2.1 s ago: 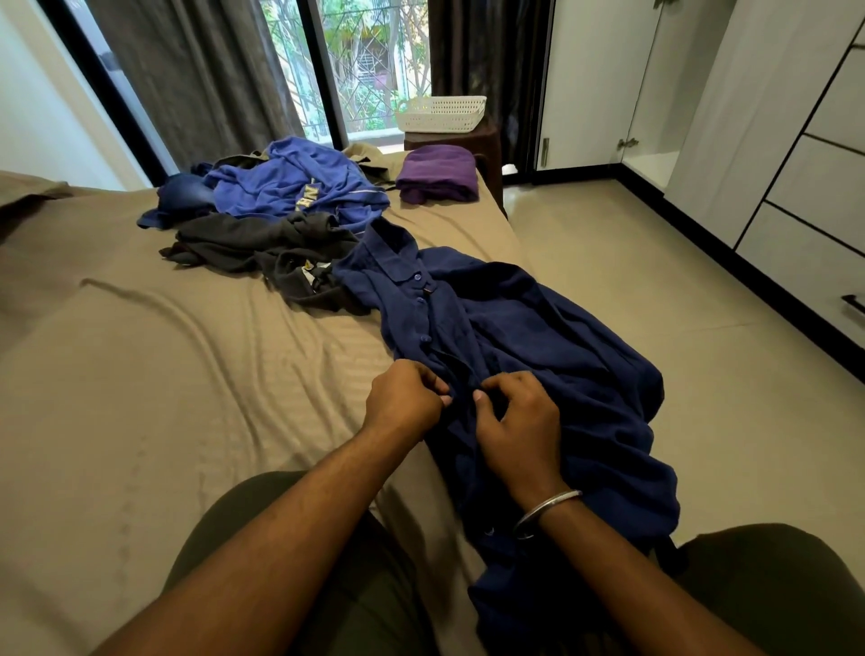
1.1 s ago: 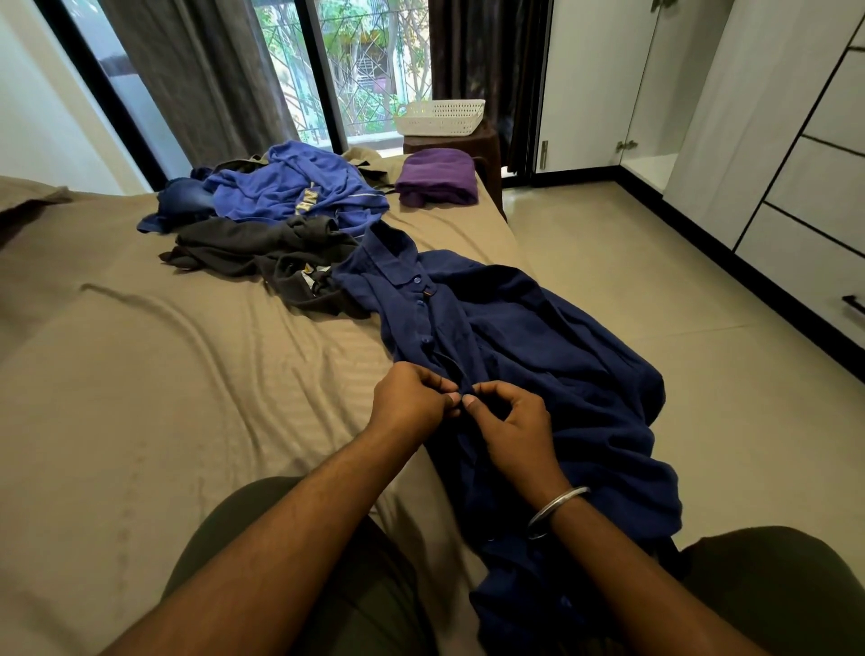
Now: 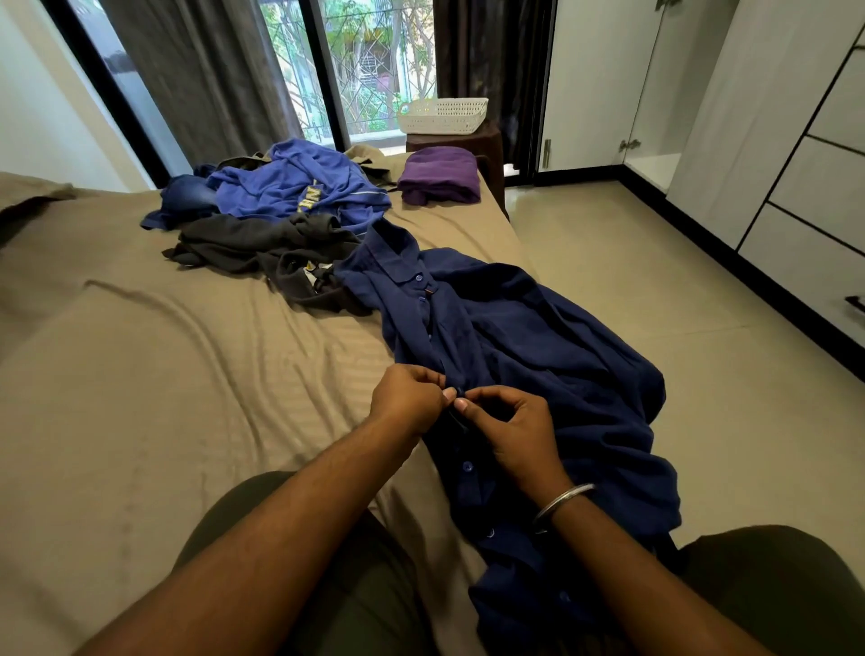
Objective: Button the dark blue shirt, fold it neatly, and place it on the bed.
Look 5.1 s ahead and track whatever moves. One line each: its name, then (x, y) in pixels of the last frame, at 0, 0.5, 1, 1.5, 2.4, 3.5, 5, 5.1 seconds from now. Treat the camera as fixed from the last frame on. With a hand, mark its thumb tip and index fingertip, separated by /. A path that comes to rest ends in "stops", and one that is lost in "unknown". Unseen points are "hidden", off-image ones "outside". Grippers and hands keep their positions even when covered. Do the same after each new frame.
left hand: (453, 394)/(451, 389) (453, 394)/(457, 403) (453, 397)/(455, 402) (469, 426)/(467, 428) (444, 405)/(436, 403) (444, 392)/(428, 385) (471, 385)/(467, 380) (468, 385)/(465, 381)
right hand: (456, 403)/(461, 397) (464, 403)/(464, 397) (470, 395)/(464, 398) (467, 406)/(464, 419) (456, 378)/(474, 377) (484, 392)/(482, 381) (478, 383)/(477, 379) (473, 386)/(472, 380)

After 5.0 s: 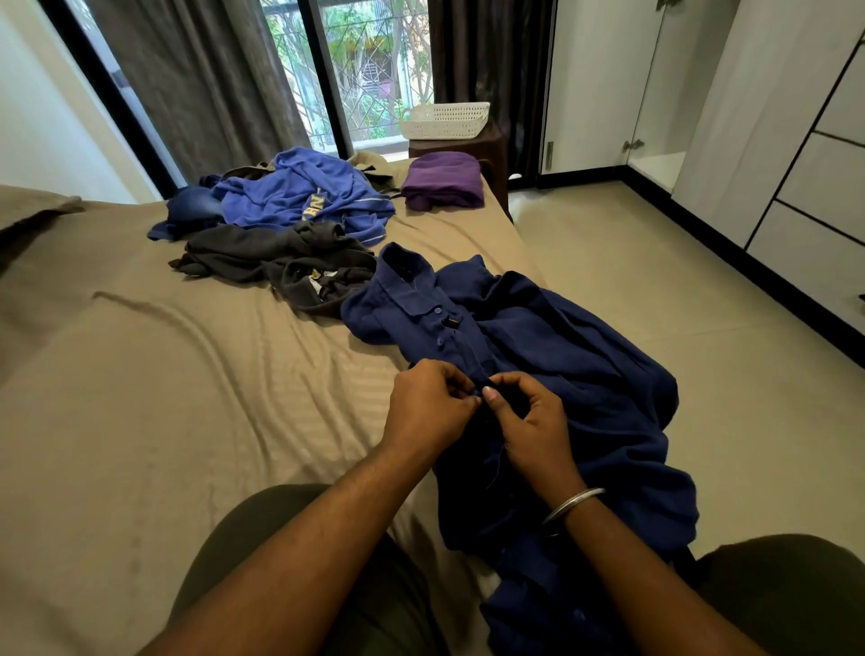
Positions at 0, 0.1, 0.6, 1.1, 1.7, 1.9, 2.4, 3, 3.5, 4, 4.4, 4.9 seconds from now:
dark blue button-up shirt: (535, 408) (535, 409) (535, 410) (535, 411) (536, 411) (535, 411) (536, 412) (536, 414) (536, 415) (534, 415) (534, 415) (537, 426)
left hand: (478, 393)/(474, 387) (475, 392)/(471, 388) (473, 394)/(465, 386) (475, 400)/(464, 394) (455, 391)/(457, 391) (449, 392)/(451, 391) (469, 395)/(467, 396) (461, 401)/(464, 405) (460, 404)/(464, 409) (467, 397)/(468, 409) (463, 405)/(469, 411) (483, 468)/(492, 466)
right hand: (485, 390)/(484, 386) (480, 394)/(479, 388) (479, 396)/(473, 387) (492, 399)/(473, 379) (472, 415)/(460, 386) (471, 411)/(457, 396) (473, 400)/(469, 400) (477, 399)/(471, 405) (473, 397)/(468, 406) (479, 395)/(472, 404) (476, 397)/(472, 407) (480, 388)/(505, 421)

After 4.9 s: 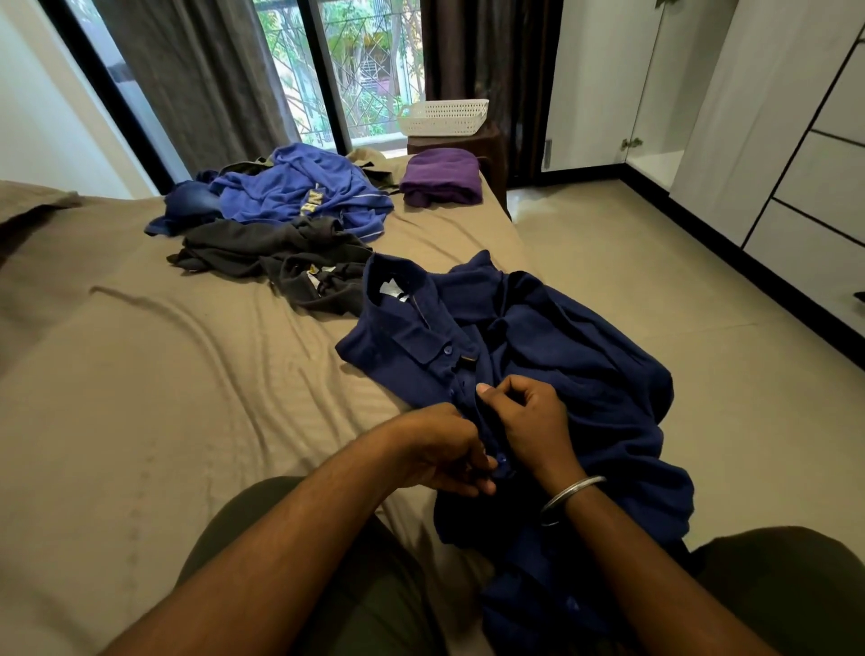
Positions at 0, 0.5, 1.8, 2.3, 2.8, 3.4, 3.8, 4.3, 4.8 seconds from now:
left hand: (480, 461)/(489, 458) (449, 371)/(432, 392) (445, 376)/(435, 373) (449, 416)/(444, 413) (466, 383)/(449, 397) (462, 383)/(464, 382) stops
right hand: (478, 382)/(502, 415) (481, 394)/(484, 391) (435, 365)/(459, 386) (479, 413)/(460, 377) (481, 390)/(492, 374) (476, 392)/(485, 377) (469, 389)/(479, 376) (468, 393)/(484, 375) (480, 384)/(491, 374)

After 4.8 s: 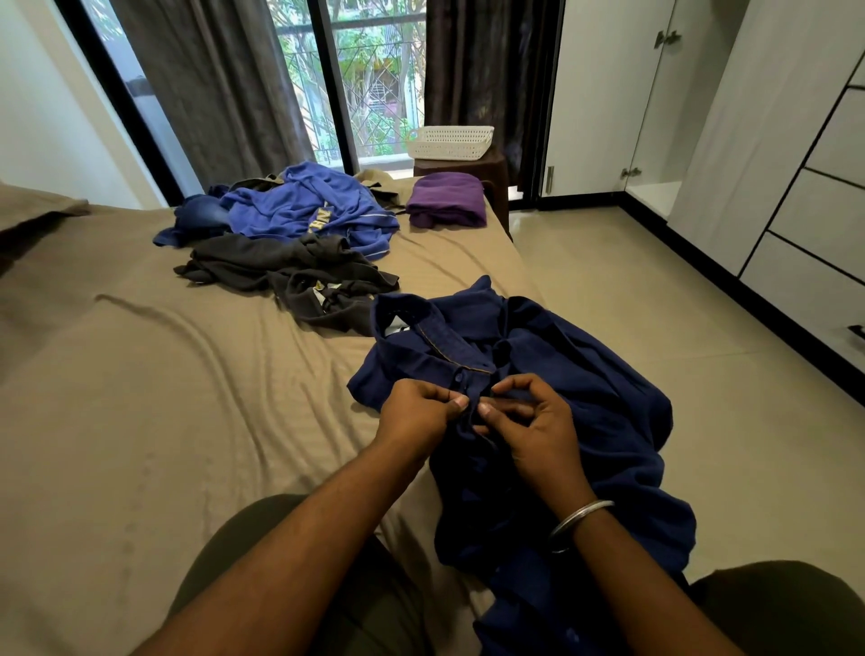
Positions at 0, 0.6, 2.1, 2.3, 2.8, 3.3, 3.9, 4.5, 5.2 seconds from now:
left hand: (467, 400)/(470, 407) (461, 406)/(463, 404) (453, 453)/(451, 433) (457, 419)/(453, 418) (462, 375)/(468, 357) (432, 337)/(436, 334) (440, 350)/(439, 344) (443, 361)/(447, 360) (462, 361)/(463, 354)
right hand: (483, 407)/(494, 397) (462, 421)/(475, 405) (485, 410)/(485, 417) (485, 405)/(487, 401) (501, 382)/(472, 352) (515, 330)/(491, 324) (462, 349)/(439, 337) (451, 361)/(450, 353) (469, 354)/(466, 350)

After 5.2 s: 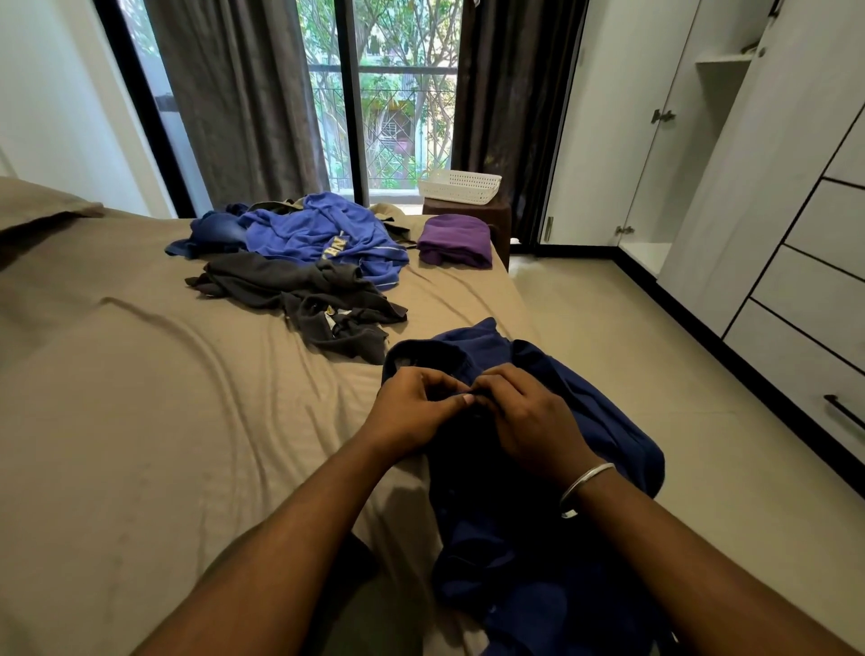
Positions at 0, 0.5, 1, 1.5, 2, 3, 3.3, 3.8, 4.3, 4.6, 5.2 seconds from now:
dark blue button-up shirt: (527, 490) (528, 491) (527, 493) (538, 482) (541, 405) (536, 442) (532, 451) (548, 429) (746, 239) (750, 160) outside
left hand: (471, 398)/(472, 391) (466, 408)/(475, 407) (489, 426)/(495, 421) (514, 404)/(513, 408) (525, 375)/(524, 383) (502, 402)/(500, 402) (491, 415)/(484, 416) (525, 396)/(517, 397) (710, 225)/(654, 266) (651, 145)/(638, 112) outside
right hand: (480, 392)/(476, 387) (484, 400)/(479, 398) (500, 406)/(497, 409) (522, 393)/(515, 394) (527, 374)/(525, 371) (507, 397)/(506, 395) (502, 399)/(495, 390) (534, 394)/(536, 397) (667, 153)/(696, 178) (648, 83)/(642, 108) outside

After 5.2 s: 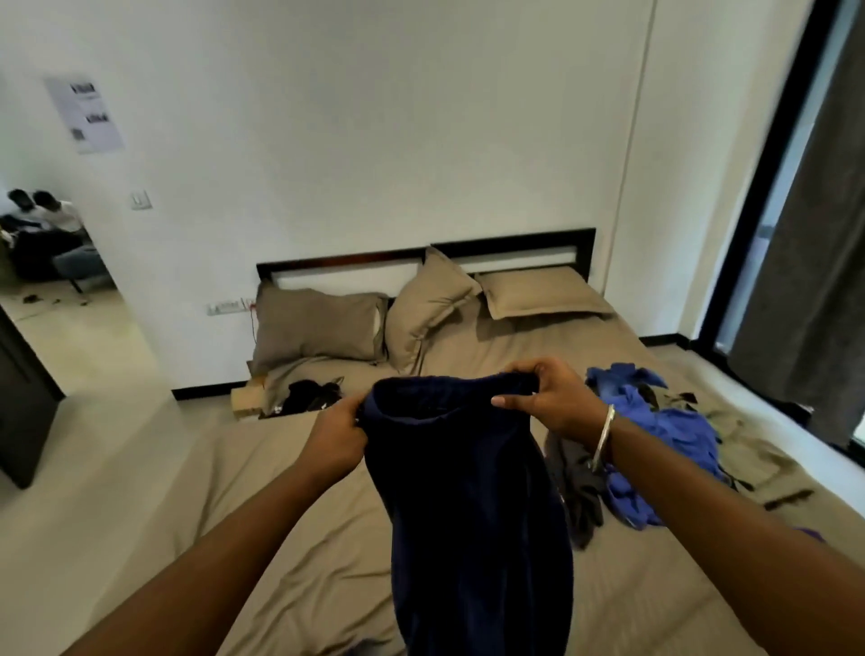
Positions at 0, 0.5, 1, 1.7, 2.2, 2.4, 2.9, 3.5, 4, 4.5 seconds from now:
dark blue button-up shirt: (473, 534) (356, 434) (221, 401) (207, 462) (202, 533) (173, 615) (267, 620) (315, 584) (319, 539) (324, 542)
left hand: (364, 428)/(393, 397) (277, 286)/(307, 283) (216, 223)/(210, 237) (148, 323)/(131, 305) (118, 356)/(120, 366) (63, 498)/(90, 512) (195, 484)/(194, 497) (261, 499)/(264, 506) (270, 455)/(272, 456) (289, 488)/(290, 474)
right hand: (495, 404)/(495, 392) (443, 287)/(437, 255) (391, 213)/(385, 187) (397, 220)/(402, 228) (393, 307)/(392, 316) (373, 423)/(368, 428) (378, 457)/(367, 462) (383, 481)/(371, 480) (382, 440)/(371, 436) (354, 494)/(364, 470)

